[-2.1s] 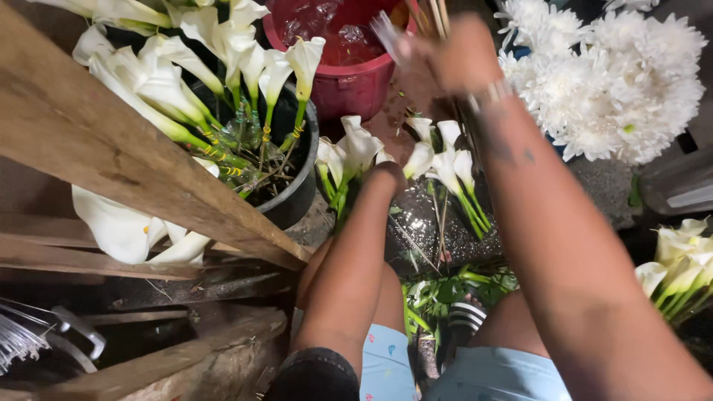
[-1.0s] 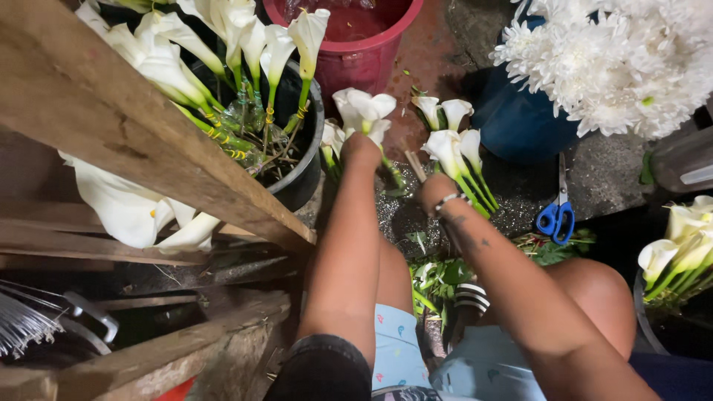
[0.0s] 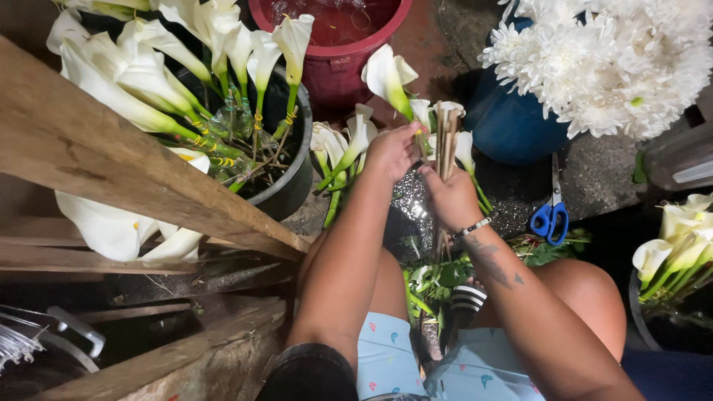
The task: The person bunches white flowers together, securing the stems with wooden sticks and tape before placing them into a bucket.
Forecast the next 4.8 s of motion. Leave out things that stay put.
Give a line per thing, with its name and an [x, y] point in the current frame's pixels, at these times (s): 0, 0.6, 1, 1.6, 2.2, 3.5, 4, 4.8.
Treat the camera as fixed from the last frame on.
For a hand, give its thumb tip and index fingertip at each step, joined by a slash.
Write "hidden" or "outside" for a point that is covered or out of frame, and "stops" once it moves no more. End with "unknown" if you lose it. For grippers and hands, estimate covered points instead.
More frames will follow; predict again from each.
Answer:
bundle of wooden sticks: [444, 173] [468, 170] [457, 170] [463, 170] [456, 175] [474, 163] [475, 163] [447, 132]
thick white calla lily sprig: [394, 87] [415, 87] [431, 97] [419, 97] [387, 87] [379, 100] [362, 97] [353, 122]
clear plastic stem wrap: hidden [421, 154] [422, 164] [432, 162] [430, 145] [437, 145] hidden hidden
left hand: [419, 120]/[419, 120] [428, 132]/[427, 128] [439, 151]/[439, 134] [432, 137]/[432, 136] [421, 117]/[422, 119] [422, 118]/[417, 125] [396, 118]/[392, 127] [357, 149]/[349, 152]
right hand: [424, 174]/[421, 175] [450, 156]/[452, 160] [433, 162]/[435, 159] [441, 154]/[443, 155] [434, 160]/[432, 171] [455, 151]/[454, 156] [459, 161]/[461, 164] [430, 149]/[440, 148]

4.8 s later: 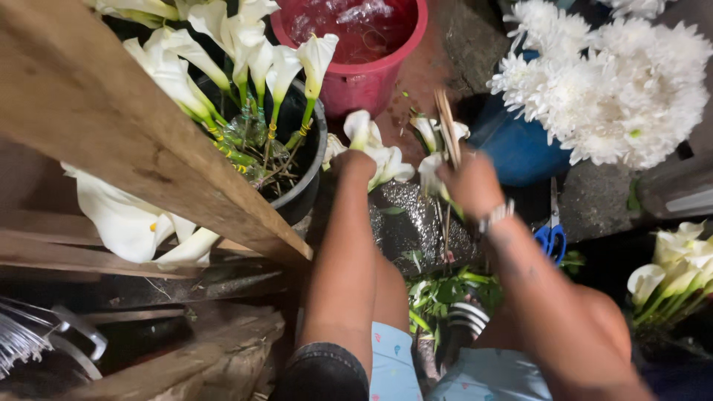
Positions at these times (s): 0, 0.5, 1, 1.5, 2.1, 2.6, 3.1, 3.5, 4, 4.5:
bundle of wooden sticks: [455, 150] [474, 130] [460, 193] [477, 187] [459, 193] [465, 199] [450, 197] [441, 222] [478, 184] [480, 190]
single white calla lily: hidden hidden hidden hidden [453, 137] [436, 98] [414, 108] [367, 109] [439, 108] [421, 110]
clear plastic stem wrap: hidden hidden hidden hidden hidden hidden hidden [394, 154] [443, 173] [438, 173]
left hand: [364, 162]/[356, 165] [392, 147]/[390, 147] [422, 180]/[414, 180] [390, 139]/[365, 121] [376, 125]/[349, 98] [440, 145]/[451, 152] [425, 134]/[425, 138] [390, 123]/[394, 126] [448, 135]/[445, 132] [433, 134]/[423, 134]
right hand: [438, 166]/[447, 166] [436, 111]/[450, 123] [447, 199]/[461, 193] [467, 205]/[479, 203] [441, 209]/[460, 209] [442, 196]/[453, 197] [434, 200]/[440, 203] [427, 234]/[432, 233] [452, 168]/[457, 166] [459, 183]/[461, 194]

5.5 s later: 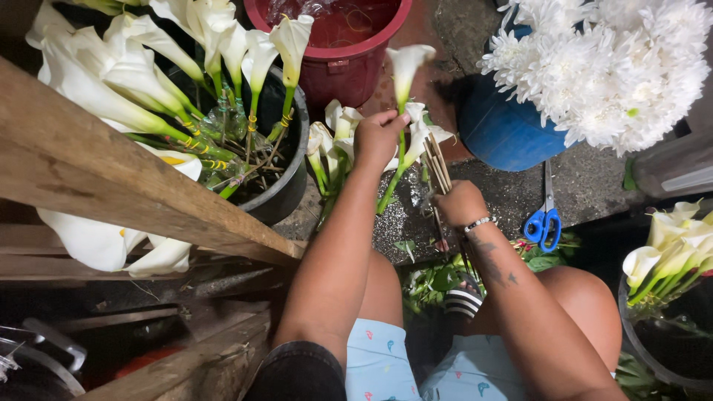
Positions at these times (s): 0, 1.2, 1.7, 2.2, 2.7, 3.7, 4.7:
bundle of wooden sticks: [446, 189] [435, 64] [441, 183] [456, 178] [447, 181] [461, 181] [457, 185]
single white calla lily: [404, 87] [353, 125] hidden hidden hidden hidden hidden
small white calla lily: hidden [412, 113] [412, 113] [419, 97] [399, 94] [423, 98] [397, 77]
left hand: [410, 116]/[398, 113] [373, 153]/[370, 154] [376, 120]/[366, 124] [430, 129]/[430, 134] [415, 115]/[418, 120] [440, 133]/[432, 129] [415, 113]/[415, 107]
right hand: [432, 201]/[442, 198] [414, 59]/[425, 67] [428, 198]/[440, 197] [438, 186]/[449, 179] [426, 184]/[429, 181] [439, 160]/[443, 161] [442, 168]/[440, 179]

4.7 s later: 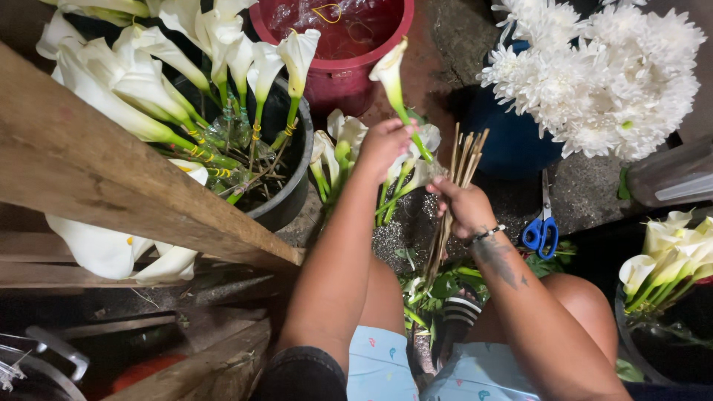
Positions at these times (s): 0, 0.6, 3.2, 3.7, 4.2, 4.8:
bundle of wooden sticks: [455, 198] [424, 207] hidden hidden hidden hidden
small white calla lily: [396, 91] [391, 89] [353, 129] [356, 124] hidden hidden
bunch of white calla lilies: [351, 156] [351, 156] [351, 156] [351, 156] [351, 156] [370, 163]
left hand: [413, 127]/[413, 121] [397, 130]/[398, 125] [365, 160]/[357, 167] [367, 156]/[360, 160] [358, 179]/[350, 175] [388, 194]/[358, 158]
right hand: [440, 181]/[438, 192] [419, 220]/[423, 210] unknown

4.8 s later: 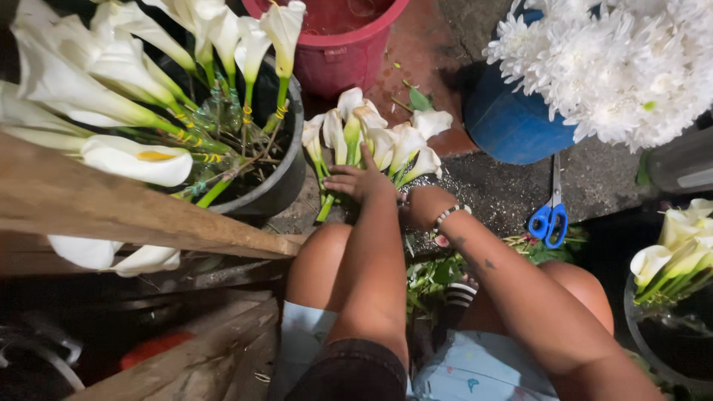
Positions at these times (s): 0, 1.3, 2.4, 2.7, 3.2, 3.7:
bunch of white calla lilies: [373, 147] [364, 130] [426, 118] [428, 105] [480, 75] [440, 92]
wilted white calla lily: hidden [358, 148] [358, 148] [358, 148] [351, 141] [376, 130]
left hand: [389, 180]/[359, 143] [362, 167]/[343, 131] [446, 181]/[409, 153] [428, 167]/[407, 123] [346, 140]/[345, 136] [364, 143]/[353, 146]
right hand: [403, 216]/[408, 213] [406, 210]/[412, 206] [403, 149]/[401, 157] [406, 144]/[407, 141] [446, 139]/[448, 106] [433, 153]/[436, 122]

